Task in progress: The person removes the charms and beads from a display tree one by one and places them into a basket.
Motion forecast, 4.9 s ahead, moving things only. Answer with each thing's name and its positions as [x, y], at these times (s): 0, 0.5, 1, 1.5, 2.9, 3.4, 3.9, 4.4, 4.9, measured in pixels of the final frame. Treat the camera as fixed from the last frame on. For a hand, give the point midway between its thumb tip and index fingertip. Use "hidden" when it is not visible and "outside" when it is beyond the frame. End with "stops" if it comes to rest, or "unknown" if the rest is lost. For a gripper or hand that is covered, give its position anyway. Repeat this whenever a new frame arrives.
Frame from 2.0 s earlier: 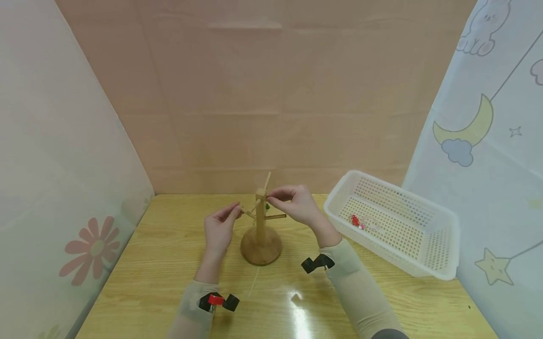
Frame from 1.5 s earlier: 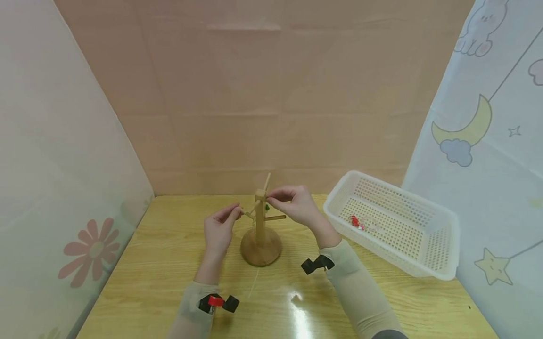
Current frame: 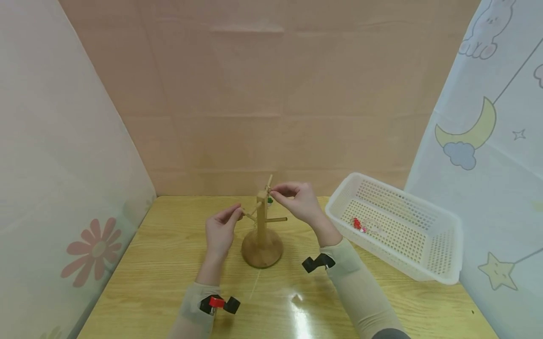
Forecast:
green and white charm: [270, 201] [269, 198] [270, 197] [270, 195] [273, 188] [279, 188] [294, 190] [315, 194] [328, 196]
right hand: [274, 195] [274, 193] [275, 191] [275, 190] [280, 181] [285, 181] [300, 184] [323, 188] [338, 190]

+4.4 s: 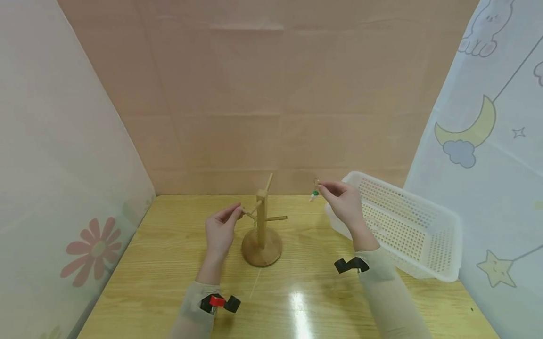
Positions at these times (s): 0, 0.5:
green and white charm: [315, 193] [328, 195]
right hand: [323, 187] [337, 189]

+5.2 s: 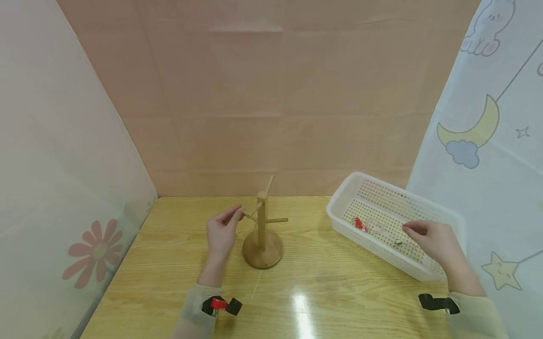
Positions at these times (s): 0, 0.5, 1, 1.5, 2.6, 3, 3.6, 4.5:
wooden display tree: [262, 229] [262, 229] [262, 228] [263, 226] [265, 220] [267, 220] stops
left hand: [244, 210] [245, 209] [245, 211] [245, 214] [249, 219] [254, 222] [264, 227] [245, 182]
right hand: [411, 231] [408, 228] [397, 221] [381, 220] [356, 220] [343, 221] [323, 223] [289, 222]

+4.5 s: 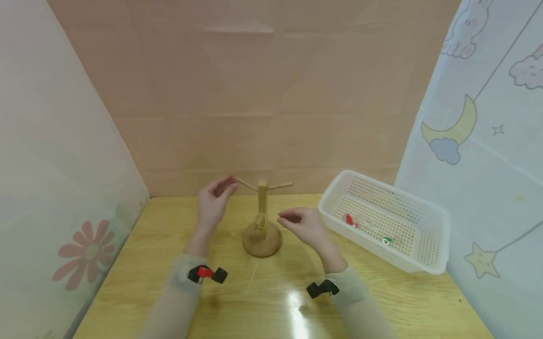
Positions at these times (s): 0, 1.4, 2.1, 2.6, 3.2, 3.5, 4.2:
right hand: [282, 220] [270, 219] stops

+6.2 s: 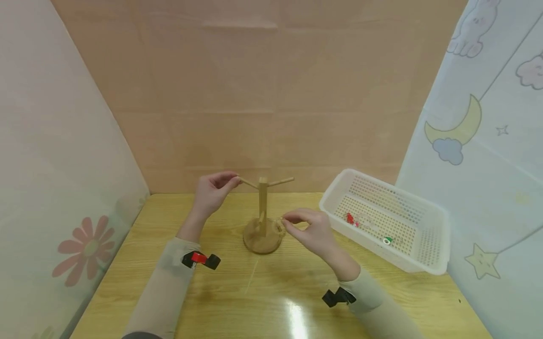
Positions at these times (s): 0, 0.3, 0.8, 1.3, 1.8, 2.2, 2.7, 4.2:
pale gold bead bracelet: [279, 227] [294, 224] [319, 219] [339, 217] [357, 216] [365, 216] [376, 219] [381, 231]
right hand: [287, 222] [301, 220] [331, 215] [351, 212] [370, 211] [380, 211] [390, 213] [392, 225]

